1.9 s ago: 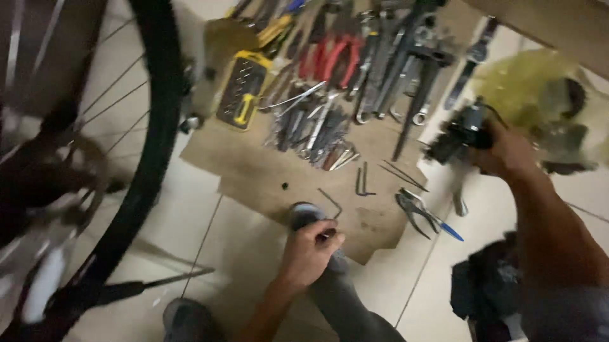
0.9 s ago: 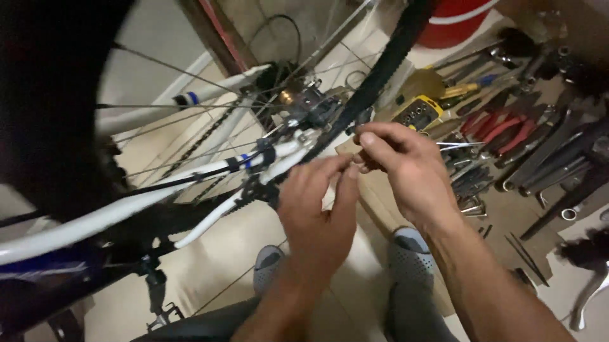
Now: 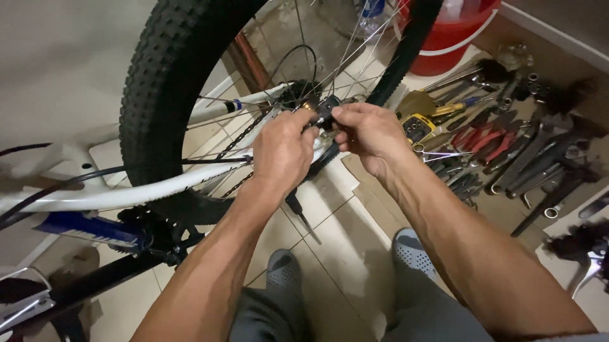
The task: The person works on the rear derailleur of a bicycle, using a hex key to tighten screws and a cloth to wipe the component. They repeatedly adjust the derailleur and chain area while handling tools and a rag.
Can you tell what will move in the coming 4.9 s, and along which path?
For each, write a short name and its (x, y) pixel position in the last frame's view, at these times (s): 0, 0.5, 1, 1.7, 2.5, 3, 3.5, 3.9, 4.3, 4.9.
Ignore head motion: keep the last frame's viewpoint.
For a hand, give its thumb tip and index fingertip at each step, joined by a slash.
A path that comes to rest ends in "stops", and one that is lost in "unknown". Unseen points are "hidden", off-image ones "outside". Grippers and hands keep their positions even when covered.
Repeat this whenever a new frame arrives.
left hand: (314, 131)/(317, 122) (323, 124)/(319, 114) (330, 119)/(321, 122) (330, 126)/(320, 125) (320, 131)/(316, 114) (314, 137)/(318, 120) (311, 136)/(317, 129) (312, 134)/(318, 128) stops
right hand: (335, 111)/(335, 110) (338, 109)/(335, 106) (345, 110)/(339, 106) (343, 104)/(343, 108) (347, 101)/(345, 108) (353, 97)/(354, 103) (359, 92)/(357, 97) (353, 101)/(352, 107) (351, 100)/(350, 105) (360, 97)/(359, 101)

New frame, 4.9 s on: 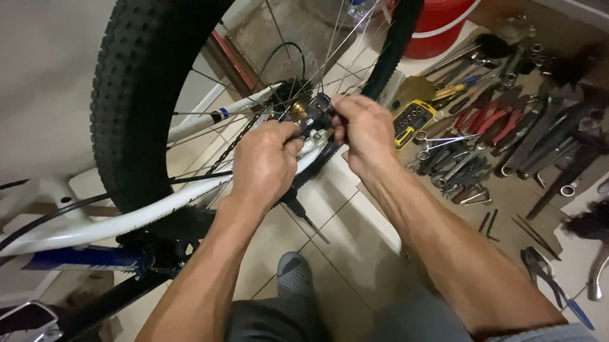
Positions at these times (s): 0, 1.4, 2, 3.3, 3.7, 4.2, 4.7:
L-shaped hex key: hidden (443, 224) (442, 227) (371, 181) (330, 149) (327, 143) (328, 143)
left hand: (296, 143)/(300, 135) (311, 130)/(302, 113) (313, 134)/(306, 117) (310, 136)/(308, 111) (309, 138)/(307, 124) stops
right hand: (337, 96)/(338, 100) (453, 251)/(453, 254) (447, 237)/(451, 235) (374, 184)/(375, 178) (333, 149)/(331, 147) (332, 148)/(333, 153) (326, 151)/(328, 150)

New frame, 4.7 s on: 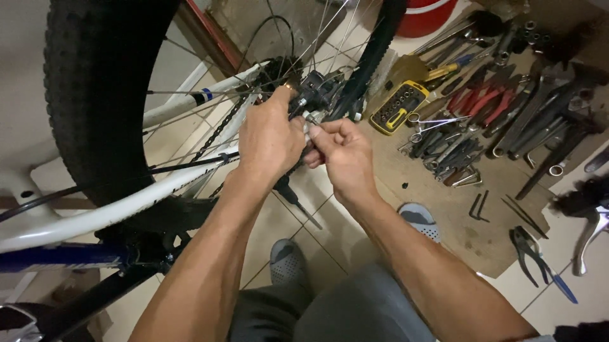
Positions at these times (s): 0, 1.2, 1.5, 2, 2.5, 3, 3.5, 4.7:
L-shaped hex key: (316, 123) (321, 129) (322, 130) (330, 123) (320, 118) (309, 135) (316, 139) (323, 128)
left hand: (298, 122)/(295, 103) (301, 126)/(293, 104) (293, 123)/(290, 102) (295, 125)/(289, 98) (293, 124)/(287, 97) (299, 129)/(292, 98) (299, 127)/(293, 102) (291, 107)/(303, 100)
right hand: (313, 132)/(316, 131) (337, 132)/(333, 131) (333, 137)/(332, 126) (345, 110)/(355, 101) (326, 99)/(329, 93) (304, 136)/(323, 137) (294, 162)/(316, 146) (322, 140)/(318, 133)

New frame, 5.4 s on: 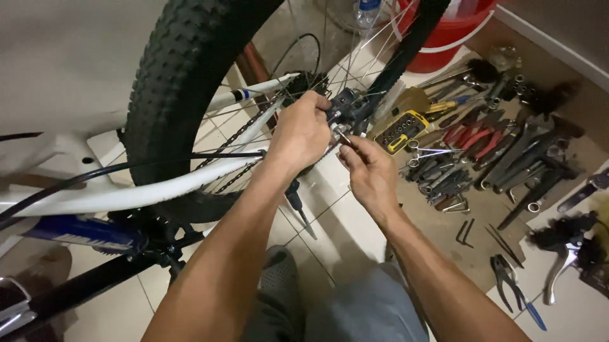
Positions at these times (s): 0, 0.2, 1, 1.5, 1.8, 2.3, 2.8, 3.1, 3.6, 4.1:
L-shaped hex key: (344, 138) (344, 137) (345, 103) (338, 103) (339, 100) (337, 102) hidden hidden hidden hidden
left hand: (317, 114)/(329, 108) (315, 114)/(328, 106) (314, 118)/(322, 109) (316, 116)/(329, 107) (324, 113)/(334, 106) (326, 112)/(336, 108) (337, 98)/(334, 110) (340, 108)/(339, 99) (337, 107)/(340, 97) (345, 108)/(339, 98)
right hand: (343, 149)/(342, 141) (346, 145)/(344, 138) (344, 115)/(339, 95) (343, 114)/(333, 103) (345, 109)/(338, 100) (348, 113)/(337, 100) (360, 128)/(357, 116) (366, 135)/(360, 115) (362, 130)/(369, 120) (371, 133)/(356, 110)

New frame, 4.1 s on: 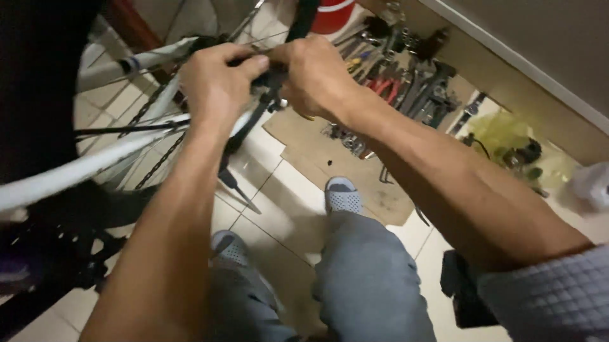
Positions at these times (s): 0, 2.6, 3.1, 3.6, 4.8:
L-shaped hex key: hidden (240, 83) (268, 93) (280, 89) hidden
black cloth with a logo: (459, 274) (423, 245) (412, 220) (327, 144) (269, 68)
left hand: (262, 63)/(254, 54) (219, 74)/(221, 68) (244, 82)/(242, 69) (260, 79)/(252, 68) (256, 83)/(259, 73)
right hand: (293, 85)/(273, 64) (452, 262)/(453, 258) (455, 233)/(446, 210) (339, 122)/(347, 104) (253, 59)/(276, 69)

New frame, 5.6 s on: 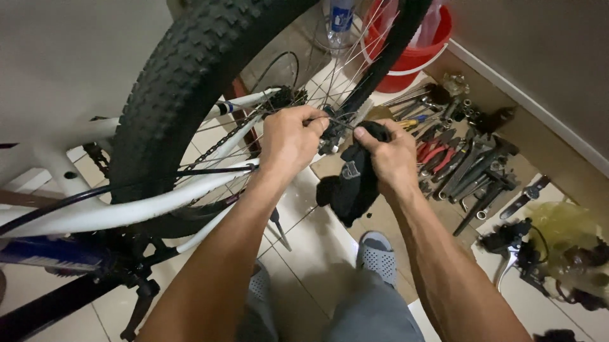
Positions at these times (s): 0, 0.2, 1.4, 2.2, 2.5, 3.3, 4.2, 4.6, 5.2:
L-shaped hex key: (343, 123) (340, 120) (363, 111) (356, 117) (354, 118) (357, 116) (363, 126) (360, 126) (358, 120)
black cloth with a logo: (353, 176) (354, 162) (368, 184) (362, 181) (368, 187) (369, 181) (363, 188) (364, 183) (369, 165)
left hand: (324, 123)/(326, 118) (324, 124)/(326, 118) (328, 112)/(331, 107) (339, 133)/(339, 114) (337, 134)/(335, 114) (323, 139)/(324, 114) (321, 137)/(318, 123) (324, 139)/(324, 124) (340, 110)/(342, 92)
right hand: (352, 130)/(362, 129) (350, 116)/(359, 119) (369, 134)/(369, 125) (359, 137)/(359, 127) (361, 138)/(359, 127) (365, 135)/(361, 125) (364, 146)/(364, 137) (361, 144)/(360, 135) (365, 138)/(366, 126)

